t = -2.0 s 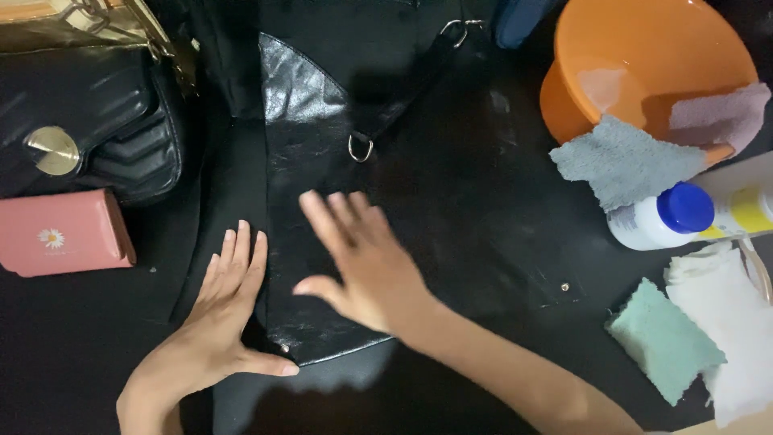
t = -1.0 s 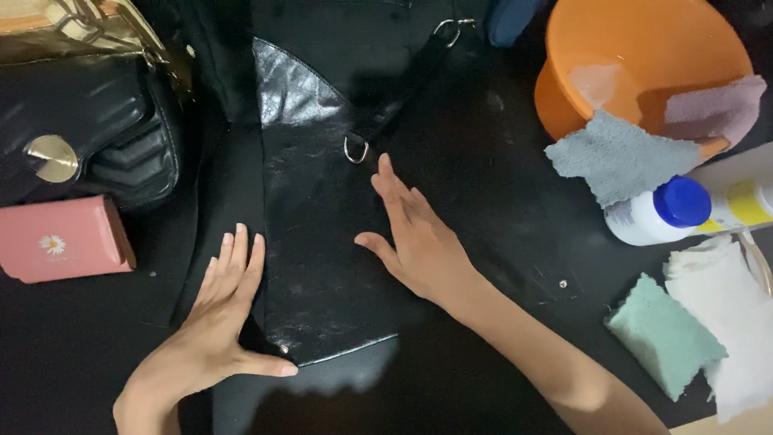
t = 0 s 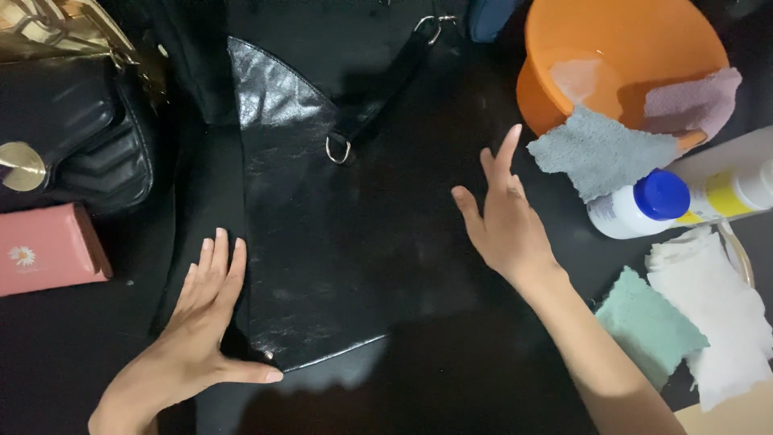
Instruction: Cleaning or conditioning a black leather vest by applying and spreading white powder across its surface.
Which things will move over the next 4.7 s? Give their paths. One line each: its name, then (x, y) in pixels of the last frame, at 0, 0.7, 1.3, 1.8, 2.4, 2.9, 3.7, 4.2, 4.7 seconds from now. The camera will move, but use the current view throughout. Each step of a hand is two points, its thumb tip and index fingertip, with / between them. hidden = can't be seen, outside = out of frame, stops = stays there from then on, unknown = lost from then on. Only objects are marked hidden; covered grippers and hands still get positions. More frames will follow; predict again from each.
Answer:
left hand: (281, 376)/(243, 242) (284, 376)/(243, 242) (283, 375)/(240, 239) (281, 377)/(243, 243) (286, 374)/(243, 242) (285, 376)/(243, 243) (288, 379)/(244, 243) (288, 379)/(206, 247) (288, 381)/(214, 248)
right hand: (456, 190)/(510, 126) (335, 244)/(384, 165) (240, 321)/(228, 231) (324, 290)/(328, 213) (503, 239)/(552, 174) (333, 322)/(351, 230) (387, 332)/(391, 249) (280, 312)/(241, 231) (277, 344)/(235, 288)

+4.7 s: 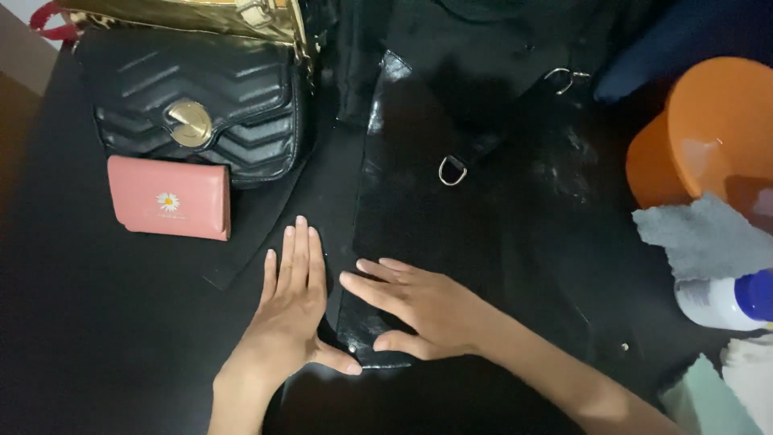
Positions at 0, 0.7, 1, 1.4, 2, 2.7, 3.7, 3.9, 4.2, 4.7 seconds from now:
left hand: (352, 375)/(318, 234) (359, 386)/(319, 239) (356, 383)/(316, 237) (354, 381)/(320, 236) (354, 381)/(320, 237) (385, 378)/(348, 232) (379, 373)/(352, 238) stops
right hand: (375, 343)/(346, 280) (382, 140)/(382, 94) (391, 160)/(392, 120) (389, 161)/(379, 123) (380, 203)/(353, 151) (382, 276)/(358, 217) (368, 230)/(353, 156) (352, 182)/(365, 103) (354, 157)/(372, 74) (365, 244)/(366, 162)

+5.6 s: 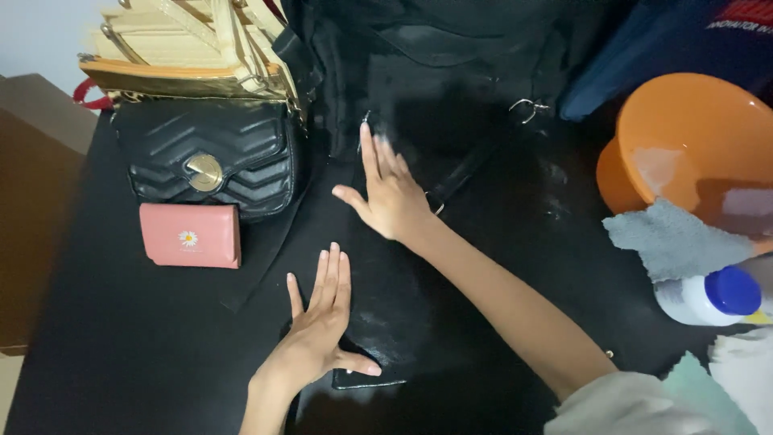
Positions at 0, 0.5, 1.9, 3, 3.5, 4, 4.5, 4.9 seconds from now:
right hand: (337, 188)/(364, 129) (352, 296)/(377, 216) (382, 222)/(397, 165) (351, 250)/(371, 180) (357, 245)/(365, 182) (353, 269)/(366, 212) (379, 239)/(394, 195) (367, 265)/(398, 218)

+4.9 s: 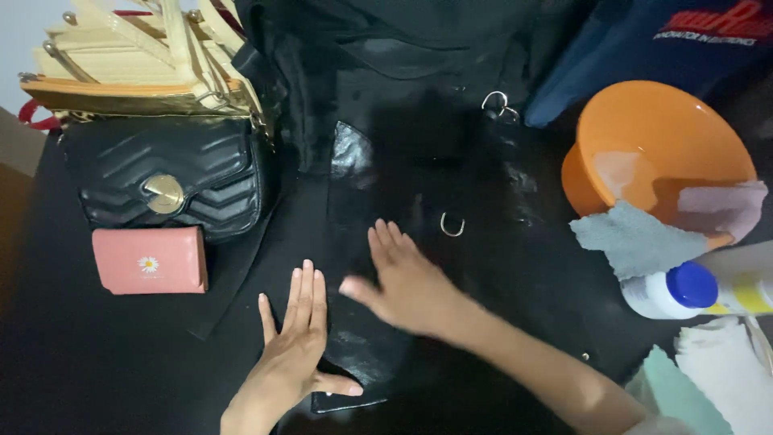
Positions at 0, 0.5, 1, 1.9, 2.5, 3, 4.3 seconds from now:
left hand: (363, 395)/(322, 277) (363, 397)/(320, 277) (362, 396)/(318, 277) (366, 391)/(320, 276) (361, 396)/(322, 274) (361, 396)/(321, 274) (344, 327)/(319, 273)
right hand: (341, 281)/(372, 230) (337, 287)/(350, 280) (366, 298)/(413, 233) (387, 273)/(405, 218) (374, 272)/(371, 218) (409, 356)/(387, 298) (409, 281)/(406, 230)

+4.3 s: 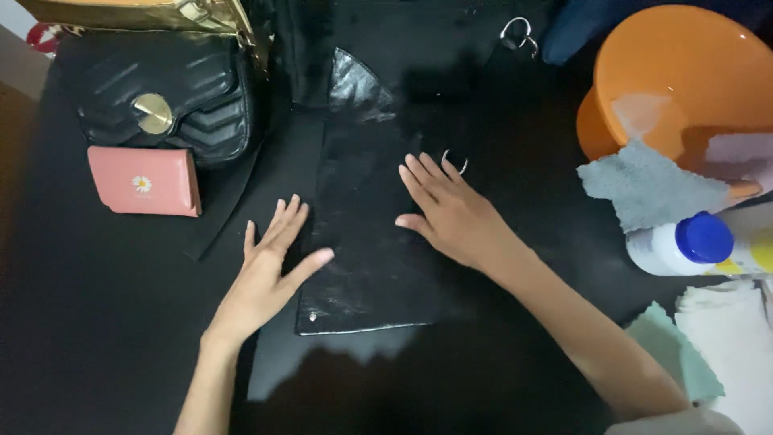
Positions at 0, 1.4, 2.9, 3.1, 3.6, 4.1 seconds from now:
left hand: (328, 257)/(308, 205) (326, 136)/(337, 108) (350, 169)/(333, 111) (347, 169)/(320, 116) (351, 169)/(330, 113) (358, 177)/(347, 116)
right hand: (400, 219)/(401, 167) (428, 342)/(403, 316) (482, 366)/(448, 334) (453, 333)/(446, 269) (425, 367)/(443, 293) (505, 366)/(506, 319)

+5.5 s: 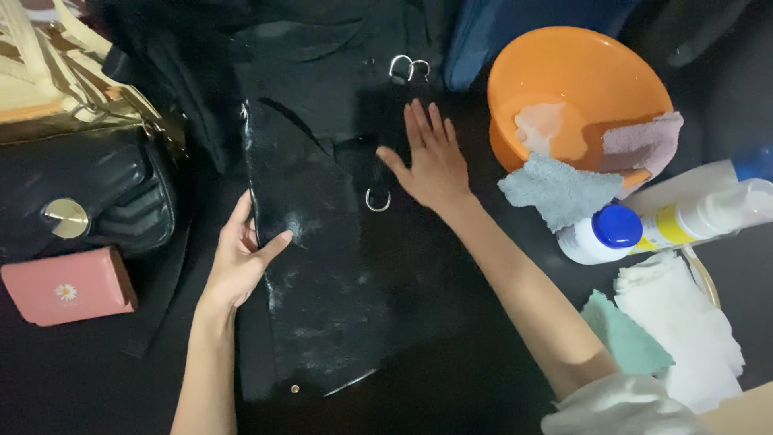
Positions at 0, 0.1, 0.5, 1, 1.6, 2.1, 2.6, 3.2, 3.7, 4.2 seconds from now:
black leather vest-like piece with strap and metal rings: (380, 239) (381, 239) (380, 242) (383, 253) (379, 266) (416, 245) (537, 211) (394, 316) (389, 312) (397, 258)
left hand: (287, 233)/(266, 177) (287, 233)/(267, 179) (287, 231)/(264, 177) (289, 233)/(263, 174) (279, 228)/(250, 179) (277, 216)/(246, 174) (344, 236)/(330, 177) (257, 219)/(258, 200) (221, 265)/(155, 160) unknown
right hand: (381, 152)/(407, 109) (382, 135)/(407, 92) (367, 190)/(389, 151) (423, 232)/(420, 193) (446, 218)/(462, 180) (521, 221)/(535, 142) (682, 80)/(651, 15) (386, 385)/(321, 334) (638, 295)/(547, 246) (533, 213)/(550, 142)

